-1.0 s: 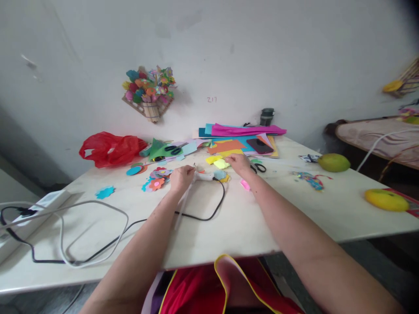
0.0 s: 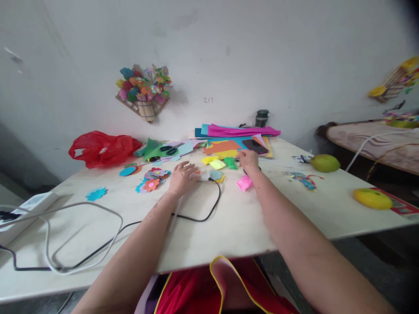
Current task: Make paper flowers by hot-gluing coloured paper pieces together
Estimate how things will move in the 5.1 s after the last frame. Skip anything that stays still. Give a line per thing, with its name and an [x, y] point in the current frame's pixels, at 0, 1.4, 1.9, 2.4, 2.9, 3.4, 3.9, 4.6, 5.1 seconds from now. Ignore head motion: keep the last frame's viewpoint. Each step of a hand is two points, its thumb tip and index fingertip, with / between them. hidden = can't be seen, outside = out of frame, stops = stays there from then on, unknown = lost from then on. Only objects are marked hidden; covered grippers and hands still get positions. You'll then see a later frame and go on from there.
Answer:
small clear packet of green pieces: [230, 163] [230, 162] [230, 160] [201, 156] [191, 165] stops
left hand: [197, 176]/[199, 169] [203, 182]/[203, 174] [203, 181]/[203, 173] [200, 166]/[195, 157] [192, 162]/[192, 163] [193, 162]/[192, 163] [192, 161]/[192, 166] [191, 162]/[188, 159] [190, 162]/[186, 163]
right hand: [239, 152]/[236, 156] [231, 168]/[233, 161] [235, 164]/[233, 157] [208, 163]/[208, 153] [204, 162]/[203, 162] [201, 162]/[204, 170] [201, 163]/[205, 171] [202, 170]/[204, 172] [202, 165]/[201, 164]

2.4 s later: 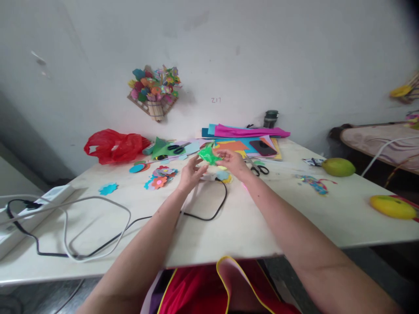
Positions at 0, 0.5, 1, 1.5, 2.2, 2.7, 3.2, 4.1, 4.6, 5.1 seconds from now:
small clear packet of green pieces: [208, 155] [199, 164] [199, 165] [201, 167] stops
left hand: [208, 165]/[202, 156] [199, 161]/[199, 163] [200, 162]/[199, 162] [199, 161]/[199, 165] [198, 162]/[195, 158] [198, 161]/[193, 161] [200, 162]/[194, 162] [202, 164]/[196, 162] [205, 165]/[198, 163] [200, 163]/[195, 162]
right hand: [215, 163]/[215, 153] [212, 161]/[210, 161] [208, 161]/[211, 170] [208, 163]/[212, 171] [209, 170]/[211, 171] [209, 164]/[208, 164] [211, 165]/[209, 163] [213, 166]/[211, 166] [219, 165]/[217, 166] [219, 157]/[219, 159]

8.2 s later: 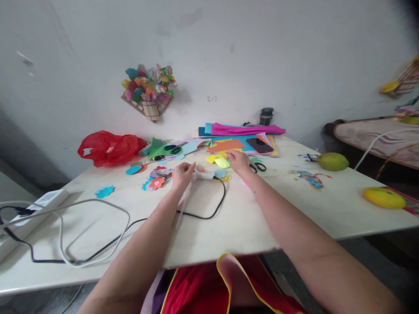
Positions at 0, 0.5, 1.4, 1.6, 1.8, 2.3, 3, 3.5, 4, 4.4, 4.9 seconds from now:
right hand: [230, 155]/[224, 154] [218, 159]/[219, 165] [220, 159]/[217, 161] [223, 159]/[218, 158] [222, 158]/[221, 159] [220, 159]/[222, 162] [220, 157]/[223, 165] [222, 156]/[223, 164] [224, 156]/[221, 162] [220, 155]/[224, 163] [220, 162]/[219, 161]

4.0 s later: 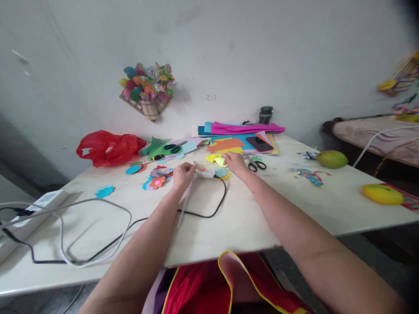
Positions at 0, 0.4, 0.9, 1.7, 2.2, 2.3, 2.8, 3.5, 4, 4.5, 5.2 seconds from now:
left hand: [196, 165]/[194, 171] [196, 165]/[194, 171] [196, 165]/[195, 171] [196, 166]/[194, 172] [196, 166]/[194, 172] [196, 166]/[194, 172] [196, 166]/[194, 172] [195, 166]/[194, 172] [196, 166]/[194, 172] [199, 180]/[205, 172] [194, 178]/[205, 174]
right hand: [224, 155]/[221, 161] [220, 154]/[224, 162] [220, 160]/[219, 160] [224, 155]/[227, 159] [224, 157]/[227, 160] [225, 157]/[227, 160] [226, 158]/[224, 159] [228, 165]/[233, 169] [235, 171]/[231, 171] [234, 167]/[234, 169] [222, 177]/[217, 171]

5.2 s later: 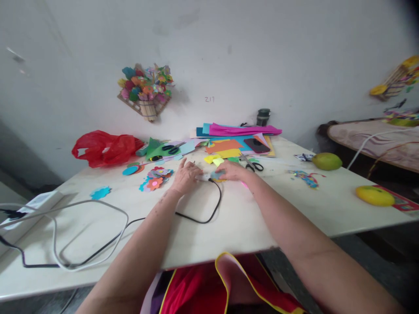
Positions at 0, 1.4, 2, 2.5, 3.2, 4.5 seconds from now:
light blue paper flower: [217, 174] [217, 175] [215, 174] [217, 173] [205, 168] [206, 166]
left hand: [192, 179]/[203, 175] [193, 179]/[202, 176] [194, 180]/[203, 175] [199, 178]/[203, 173] [202, 166]/[199, 170] [205, 169]/[201, 162]
right hand: [220, 178]/[215, 173] [219, 172]/[219, 176] [220, 175]/[218, 176] [220, 166]/[220, 169] [208, 166]/[211, 170] [206, 165]/[211, 169]

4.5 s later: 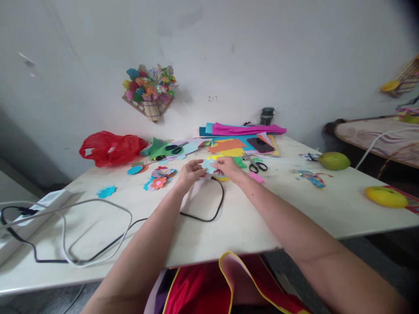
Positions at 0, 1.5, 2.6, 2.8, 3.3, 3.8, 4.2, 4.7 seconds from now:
light blue paper flower: [209, 166] [209, 169] [201, 164] [194, 160] [189, 153] [186, 158] [191, 162] [192, 165]
white hot glue gun: [206, 176] [206, 176] [206, 176] [206, 176] [192, 175] [212, 153] [210, 155] [210, 157]
left hand: [208, 169]/[204, 161] [204, 168]/[202, 170] [199, 164]/[195, 166] [193, 161]/[189, 163] [188, 157]/[185, 160] [186, 160]/[181, 163] [191, 165]/[187, 166] [193, 167]/[188, 169]
right hand: [209, 165]/[214, 168] [210, 163]/[213, 168] [213, 161]/[210, 160] [211, 165]/[210, 167] [200, 177]/[197, 169] [213, 162]/[214, 160] [208, 165]/[211, 166] [208, 166]/[212, 167]

